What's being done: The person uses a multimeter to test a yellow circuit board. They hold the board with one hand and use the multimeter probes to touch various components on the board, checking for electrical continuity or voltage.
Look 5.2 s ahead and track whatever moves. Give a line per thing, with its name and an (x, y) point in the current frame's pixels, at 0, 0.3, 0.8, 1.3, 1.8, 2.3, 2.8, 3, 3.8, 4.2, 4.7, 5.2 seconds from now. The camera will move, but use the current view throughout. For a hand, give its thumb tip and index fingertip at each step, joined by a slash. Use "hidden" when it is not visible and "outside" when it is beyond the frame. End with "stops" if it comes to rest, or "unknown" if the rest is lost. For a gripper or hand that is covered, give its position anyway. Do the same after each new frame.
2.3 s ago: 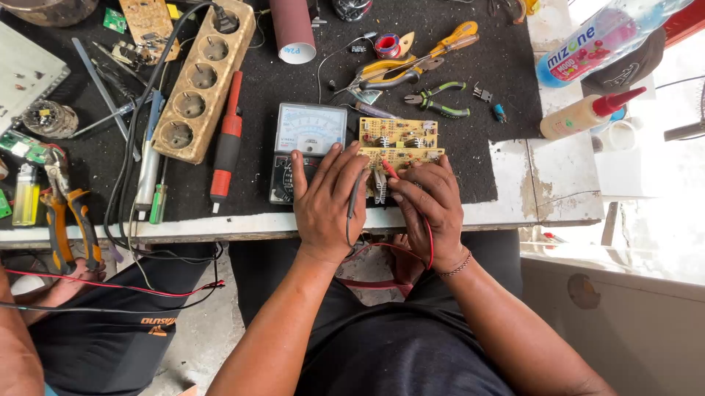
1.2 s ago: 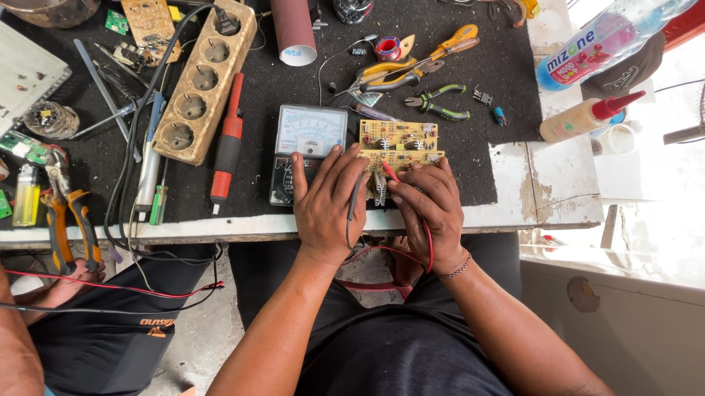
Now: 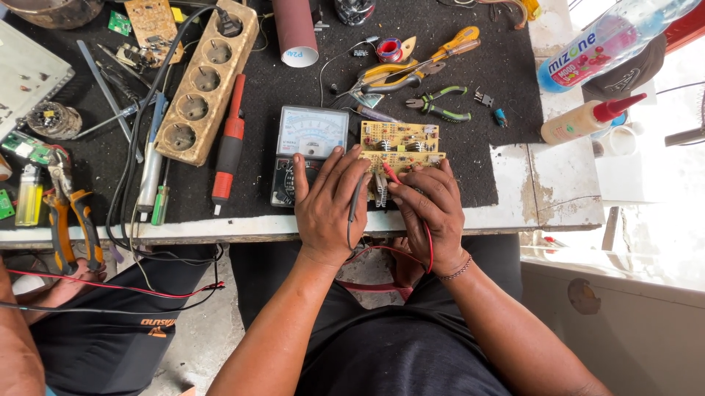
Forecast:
red multimeter probe: (398, 180) (397, 180) (398, 180) (398, 180) (397, 179) (398, 179) (398, 180) (397, 180) (398, 180) (398, 180) (397, 179) (417, 183)
right hand: (398, 196)/(392, 184) (398, 196)/(392, 184) (398, 196)/(392, 185) (399, 196)/(393, 184) (397, 195)/(392, 183) (399, 196)/(393, 183) (398, 194)/(391, 184) (398, 196)/(393, 184) (398, 195)/(391, 185) (398, 195)/(391, 183) (397, 196)/(392, 184) (416, 194)/(410, 183)

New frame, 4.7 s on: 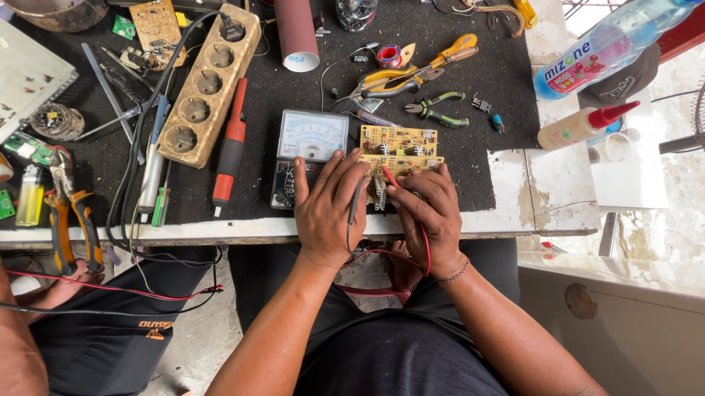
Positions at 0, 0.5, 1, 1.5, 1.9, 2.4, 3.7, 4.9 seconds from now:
red multimeter probe: (395, 183) (416, 186) (416, 187) (413, 186) (469, 170) (492, 189) (477, 199) (474, 194)
right hand: (396, 199)/(391, 187) (415, 198)/(408, 186) (414, 199)/(408, 189) (412, 199)/(407, 187) (473, 181)/(477, 161) (491, 200)/(492, 182) (456, 194)/(457, 184) (459, 191)/(461, 184)

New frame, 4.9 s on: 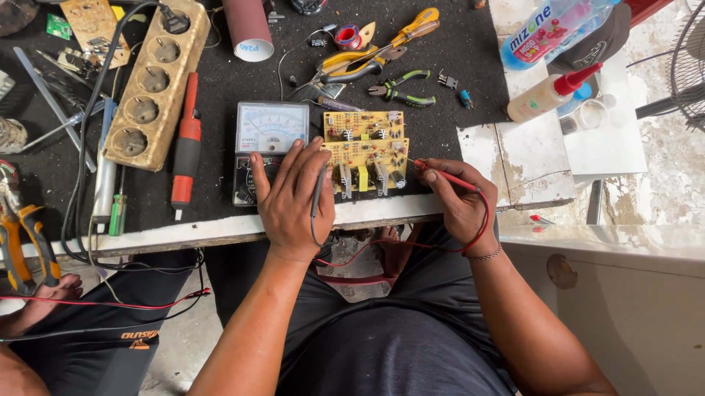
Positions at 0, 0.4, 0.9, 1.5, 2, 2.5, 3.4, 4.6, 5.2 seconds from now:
yellow circuit board: (365, 167) (365, 167) (365, 167) (365, 167) (365, 167) (364, 169) (378, 163) (361, 175) (359, 177)
red multimeter probe: (442, 174) (439, 173) (438, 173) (440, 174) (452, 155) (418, 151) (436, 154) (412, 162) (407, 164)
black multimeter probe: (317, 191) (319, 191) (320, 192) (324, 198) (321, 196) (317, 191) (314, 236) (324, 219) (320, 245)
left hand: (328, 171)/(331, 154) (329, 170)/(331, 153) (330, 171)/(332, 155) (326, 169)/(329, 158) (330, 173)/(332, 159) (329, 167)/(332, 151) (333, 208)/(335, 191) (347, 199)/(331, 164) (331, 211)/(324, 185)
right hand: (427, 172)/(428, 165) (424, 170)/(425, 161) (425, 172)/(425, 162) (424, 173)/(424, 164) (406, 187)/(425, 149) (379, 190)/(394, 155) (389, 191)/(411, 159) (369, 202)/(384, 172) (367, 199)/(380, 167)

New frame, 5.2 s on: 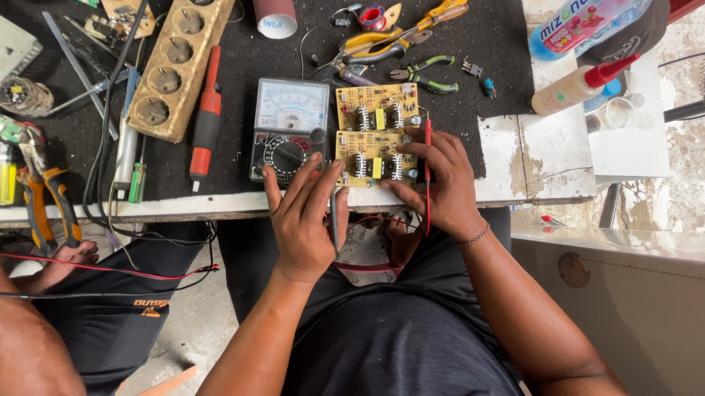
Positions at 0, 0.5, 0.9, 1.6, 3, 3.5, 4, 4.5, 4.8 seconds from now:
red multimeter probe: (427, 147) (426, 145) (425, 146) (423, 145) (424, 146) (425, 146) (426, 146) (459, 145) (426, 206)
black multimeter probe: (335, 223) (326, 244) (296, 234) (214, 220) (328, 209) (335, 197) stops
left hand: (348, 190)/(343, 163) (344, 213)/(345, 196) (318, 208)/(307, 205) (264, 199)/(243, 198) (345, 196)/(344, 181) (346, 189)/(347, 176) stops
right hand: (384, 182)/(400, 149) (383, 180)/(397, 149) (380, 180)/(396, 149) (380, 182)/(397, 150) (381, 179)/(396, 149) (381, 179)/(397, 149) (383, 179)/(397, 149) (417, 171)/(428, 145) (422, 216)/(405, 199)

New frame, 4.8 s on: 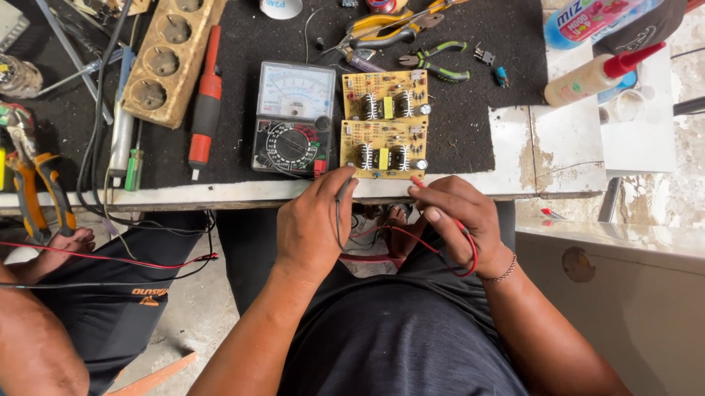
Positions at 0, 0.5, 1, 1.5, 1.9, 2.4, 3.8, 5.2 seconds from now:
red multimeter probe: (435, 200) (411, 199) (406, 196) (405, 198) (422, 199) (423, 197) (427, 154) (429, 154)
right hand: (431, 210)/(413, 192) (403, 206)/(396, 193) (401, 202)/(395, 189) (399, 202)/(395, 189) (414, 206)/(408, 192) (417, 200)/(413, 191) (390, 176)/(405, 148) (401, 172)/(409, 152)

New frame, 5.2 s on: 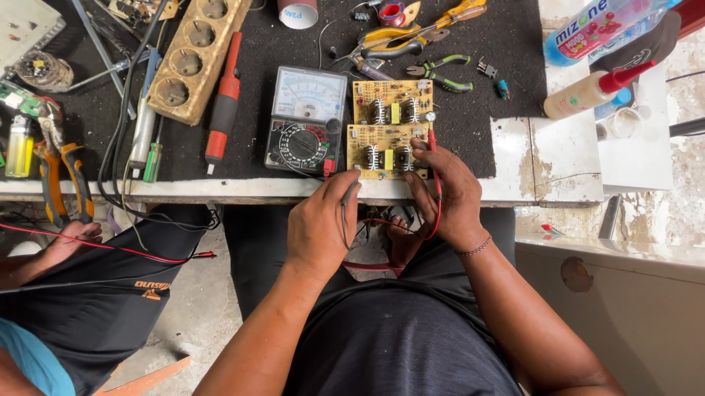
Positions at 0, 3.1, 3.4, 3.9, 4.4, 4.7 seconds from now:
yellow circuit board: (388, 152) (380, 152) (380, 152) (387, 157) (397, 163) (399, 163)
red multimeter probe: (434, 157) hidden (502, 114) (426, 145) (445, 142) (445, 143)
black multimeter probe: (348, 194) (347, 194) (349, 198) (335, 203) (338, 186) (337, 181)
left hand: (357, 187)/(361, 174) (355, 187)/(356, 174) (356, 190)/(356, 173) (353, 190)/(355, 171) (357, 178)/(360, 158) (360, 179)/(361, 159)

